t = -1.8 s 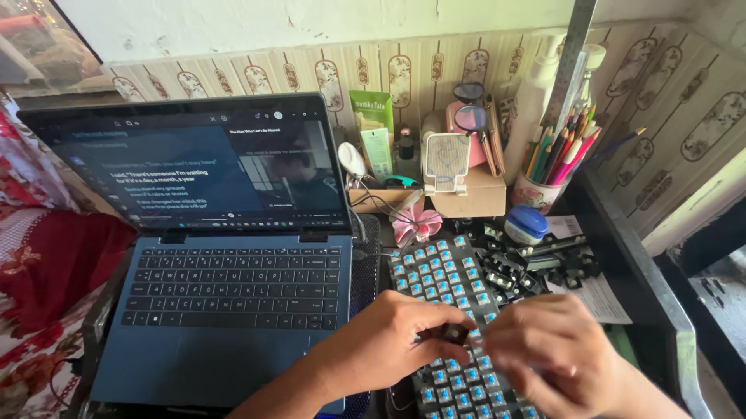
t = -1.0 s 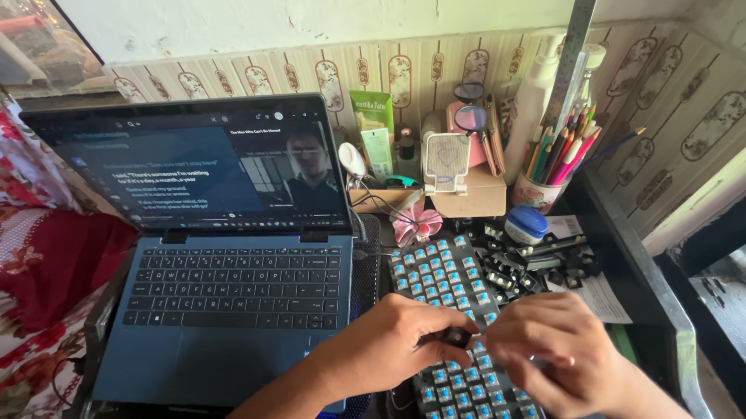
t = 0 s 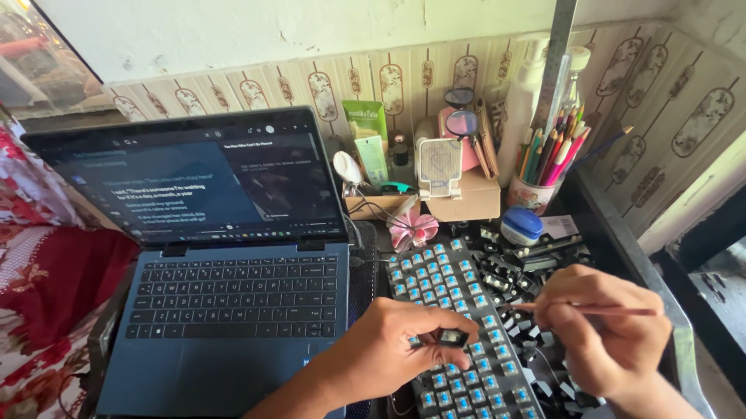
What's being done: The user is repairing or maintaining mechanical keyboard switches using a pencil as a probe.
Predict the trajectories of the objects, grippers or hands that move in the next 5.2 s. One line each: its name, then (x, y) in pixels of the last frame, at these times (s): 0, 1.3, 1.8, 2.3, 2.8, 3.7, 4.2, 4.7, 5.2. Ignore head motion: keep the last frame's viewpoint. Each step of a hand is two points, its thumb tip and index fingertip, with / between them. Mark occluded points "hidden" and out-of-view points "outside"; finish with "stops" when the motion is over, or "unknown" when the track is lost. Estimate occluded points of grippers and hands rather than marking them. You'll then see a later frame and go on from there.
thin pink pencil-like brush: (579, 310) (521, 325) (531, 318) (618, 233) (624, 210) (641, 191) (675, 193) (713, 193) (712, 194)
black keycap: (452, 338) (452, 336) (452, 337) (451, 310) hidden hidden hidden hidden hidden
left hand: (467, 360)/(472, 334) (472, 365)/(470, 331) (468, 363)/(471, 328) (457, 318)/(453, 312) (563, 255)/(578, 211) (718, 339)/(675, 327) (574, 343)/(571, 316) (530, 334)/(539, 318) (549, 320)/(561, 312)
right hand: (559, 303)/(551, 304) (502, 335)/(491, 334) (519, 325)/(507, 328) (583, 232)/(572, 248) (612, 200)/(599, 211) (638, 184)/(627, 187) (682, 187)/(667, 188) (725, 185)/(714, 186) (725, 186)/(713, 186)

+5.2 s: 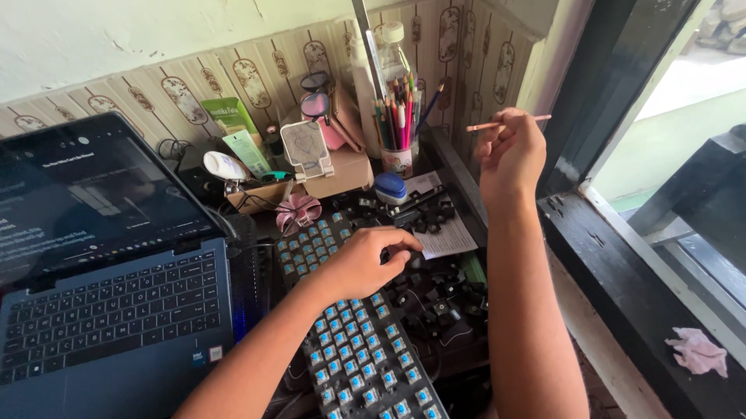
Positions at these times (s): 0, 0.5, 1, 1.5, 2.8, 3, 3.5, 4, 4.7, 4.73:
thin pink pencil-like brush: (507, 122) (502, 123) (489, 126) (487, 128) (370, 241) (354, 264) (356, 255) (359, 243) stops
left hand: (407, 256)/(418, 247) (408, 320)/(407, 277) (410, 296)/(405, 278) (429, 315)/(447, 309) (307, 258)/(294, 222) (312, 260)/(300, 228) (316, 260)/(298, 228) stops
right hand: (514, 114)/(506, 115) (507, 115)/(498, 117) (493, 119)/(484, 121) (491, 117)/(482, 122) (352, 226)/(348, 219) (335, 249)/(328, 241) (335, 242)/(328, 237) (335, 238)/(326, 232) (340, 245)/(331, 243) (338, 245)/(328, 243)

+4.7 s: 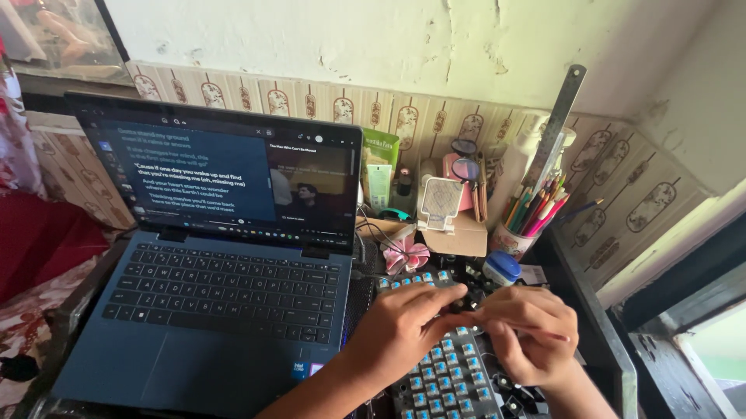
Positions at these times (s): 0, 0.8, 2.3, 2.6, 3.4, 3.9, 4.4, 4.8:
left hand: (465, 324)/(460, 289) (463, 324)/(459, 289) (465, 323)/(460, 286) (462, 322)/(461, 287) (462, 323)/(460, 289) (453, 311)/(453, 297) (449, 310)/(444, 305) (447, 312)/(453, 305)

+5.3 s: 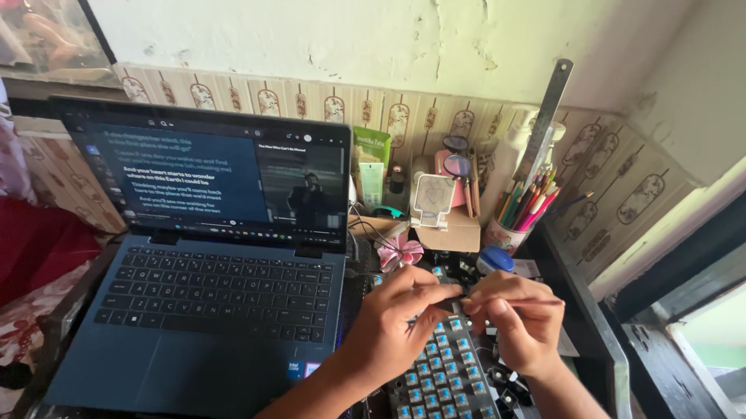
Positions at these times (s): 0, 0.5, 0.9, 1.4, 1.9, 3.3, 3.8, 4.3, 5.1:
thin pink pencil-like brush: (511, 304) (516, 305) (510, 303) (506, 302) (509, 300) (522, 300) (625, 231) (649, 228) (654, 229)
black keycap: (446, 305) (445, 301) (444, 304) (445, 315) (447, 313) (441, 303) (464, 340) hidden hidden
left hand: (443, 312)/(456, 289) (455, 316)/(454, 307) (444, 322)/(445, 295) (441, 332)/(447, 306) (447, 332)/(452, 306) (435, 308)/(456, 331) (471, 354)/(448, 345) (504, 319)/(466, 303) (563, 376)/(587, 362)
right hand: (494, 301)/(478, 300) (507, 308)/(490, 307) (500, 306)/(482, 302) (499, 303)/(480, 304) (502, 303)/(482, 306) (500, 298)/(486, 311) (630, 220)/(611, 228) (652, 219)/(639, 220) (661, 218)/(643, 221)

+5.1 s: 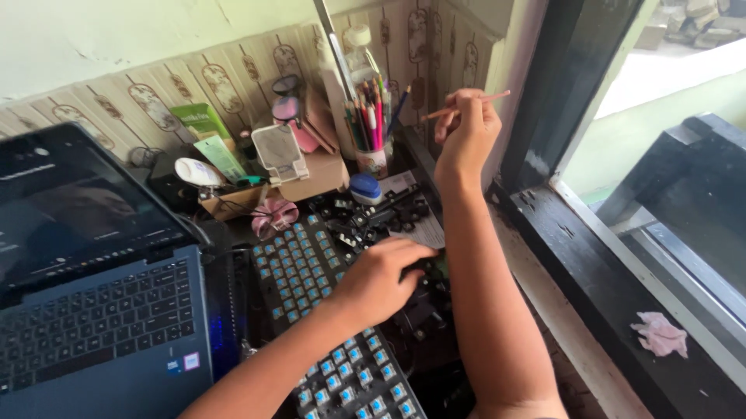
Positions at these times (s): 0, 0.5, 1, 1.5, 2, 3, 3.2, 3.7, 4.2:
thin pink pencil-like brush: (465, 106) (337, 202) (317, 221) (318, 222) (316, 225) (307, 225) (308, 232) (313, 237) (314, 230)
black keycap: hidden (283, 239) (274, 262) (276, 264) (273, 264) (251, 252) (269, 247) (269, 254) (267, 261)
left hand: (417, 277)/(431, 256) (287, 247)/(269, 236) (279, 277)/(272, 252) (281, 280)/(272, 255) (277, 281)/(268, 258) (252, 260)/(264, 246) (257, 259)/(267, 243) (273, 270)/(267, 247) (276, 273)/(269, 251)
right hand: (466, 93)/(455, 103) (332, 201)/(328, 212) (311, 228)/(304, 235) (312, 229)/(306, 239) (310, 233)/(302, 242) (296, 232)/(287, 234) (294, 240)/(290, 246) (296, 248)/(291, 250) (299, 236)/(295, 242)

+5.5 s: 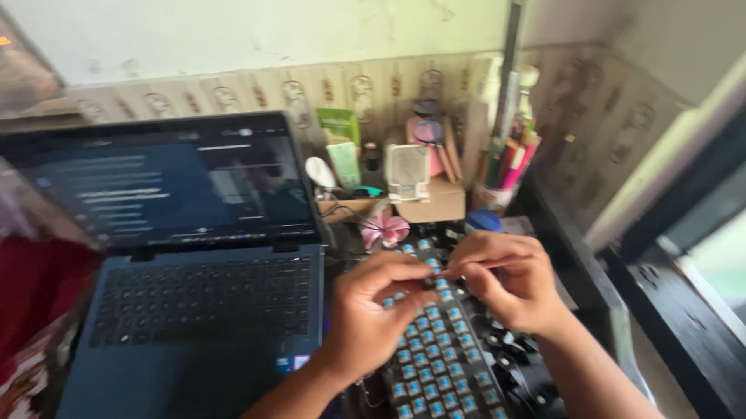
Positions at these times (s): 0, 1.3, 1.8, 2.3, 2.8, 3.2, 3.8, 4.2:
thin pink pencil-like brush: (490, 265) (620, 183) (548, 217) (493, 269) (494, 270) (491, 268) (498, 262) (495, 273)
black keycap: hidden hidden (468, 281) (423, 280) (434, 287) hidden hidden hidden
left hand: (436, 300)/(433, 277) (516, 352)/(512, 349) (467, 292)/(472, 280) (420, 296)/(427, 269) (428, 300)/(433, 271) (425, 294)/(431, 263) (428, 296)/(435, 267) (429, 304)/(437, 269)
right hand: (467, 269)/(459, 273) (615, 172)/(599, 178) (533, 211)/(516, 207) (480, 272)/(470, 268) (478, 274)/(467, 274) (475, 273)/(465, 272) (484, 269)/(471, 267) (479, 277)/(470, 278)

